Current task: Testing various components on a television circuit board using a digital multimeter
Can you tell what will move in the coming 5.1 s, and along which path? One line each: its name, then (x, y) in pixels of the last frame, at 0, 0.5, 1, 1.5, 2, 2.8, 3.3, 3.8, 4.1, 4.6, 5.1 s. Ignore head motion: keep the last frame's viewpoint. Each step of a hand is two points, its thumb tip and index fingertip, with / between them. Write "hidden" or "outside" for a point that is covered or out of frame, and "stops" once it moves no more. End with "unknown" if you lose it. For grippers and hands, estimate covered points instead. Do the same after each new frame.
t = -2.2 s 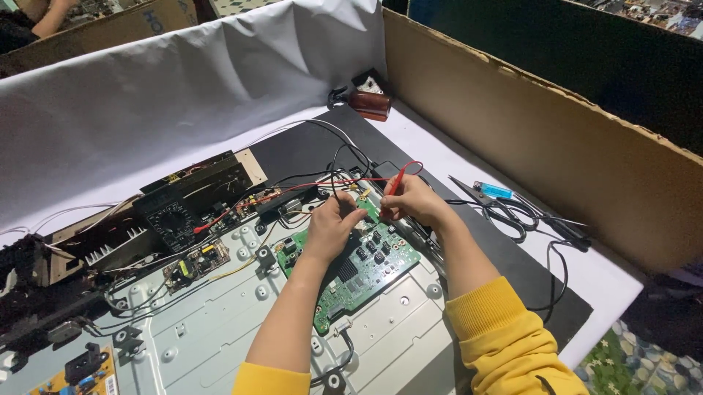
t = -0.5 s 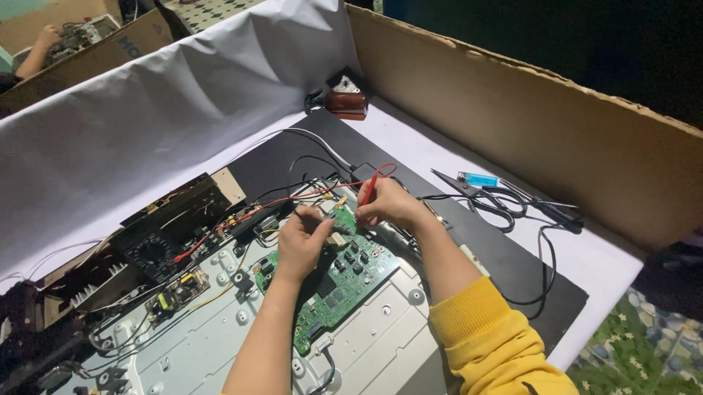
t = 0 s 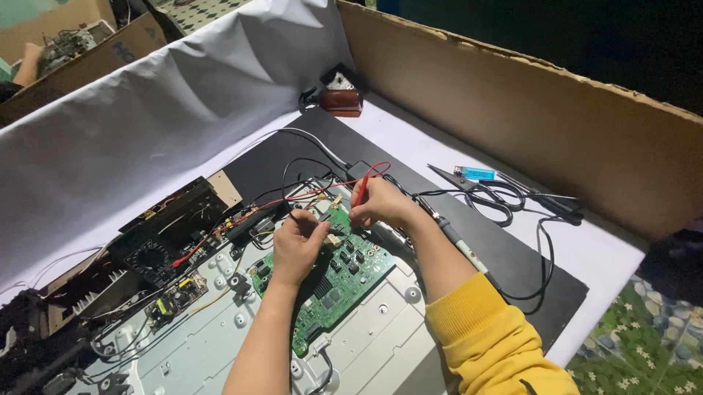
black multimeter probe: (297, 222) (296, 222) (297, 221) (298, 221) (296, 222) (300, 219) (303, 219) (306, 219) (308, 218) (317, 213) (318, 211)
left hand: (326, 225)/(317, 226) (328, 225)/(317, 226) (330, 225)/(319, 226) (330, 225)/(318, 226) (329, 224)/(316, 225) (334, 226)/(322, 228) (334, 225)/(323, 226) (335, 224)/(325, 225) (334, 222)/(323, 210) (332, 219)/(308, 187) (333, 216)/(311, 187)
right hand: (342, 221)/(349, 209) (344, 229)/(348, 217) (344, 229)/(344, 219) (347, 228)/(346, 220) (343, 220)/(348, 218) (346, 229)/(353, 223) stops

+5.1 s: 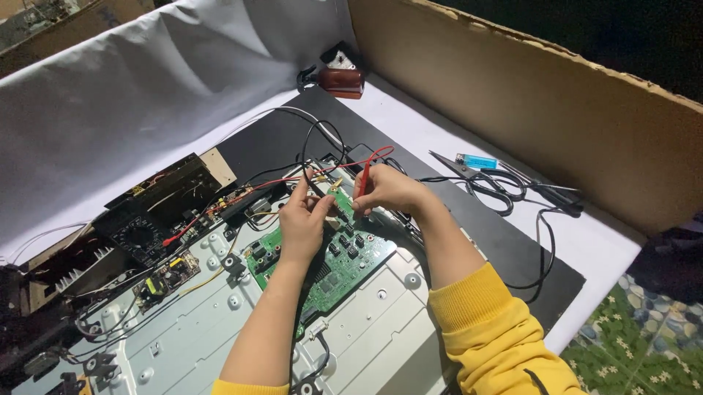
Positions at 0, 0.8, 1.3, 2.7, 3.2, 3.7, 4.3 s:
red multimeter probe: (362, 185) (362, 186) (362, 186) (355, 190) (361, 199) (361, 201) (378, 210)
left hand: (333, 198)/(311, 167) (330, 198)/(318, 174) (331, 198)/(323, 178) (335, 198)/(326, 184) (334, 199)/(326, 184) (333, 198)/(325, 187) (336, 198)/(327, 191)
right hand: (347, 215)/(353, 207) (346, 220)/(351, 210) (348, 219)/(352, 210) (347, 219)/(344, 210) (358, 222)/(348, 217) (362, 224)/(348, 221) (367, 229)/(363, 222)

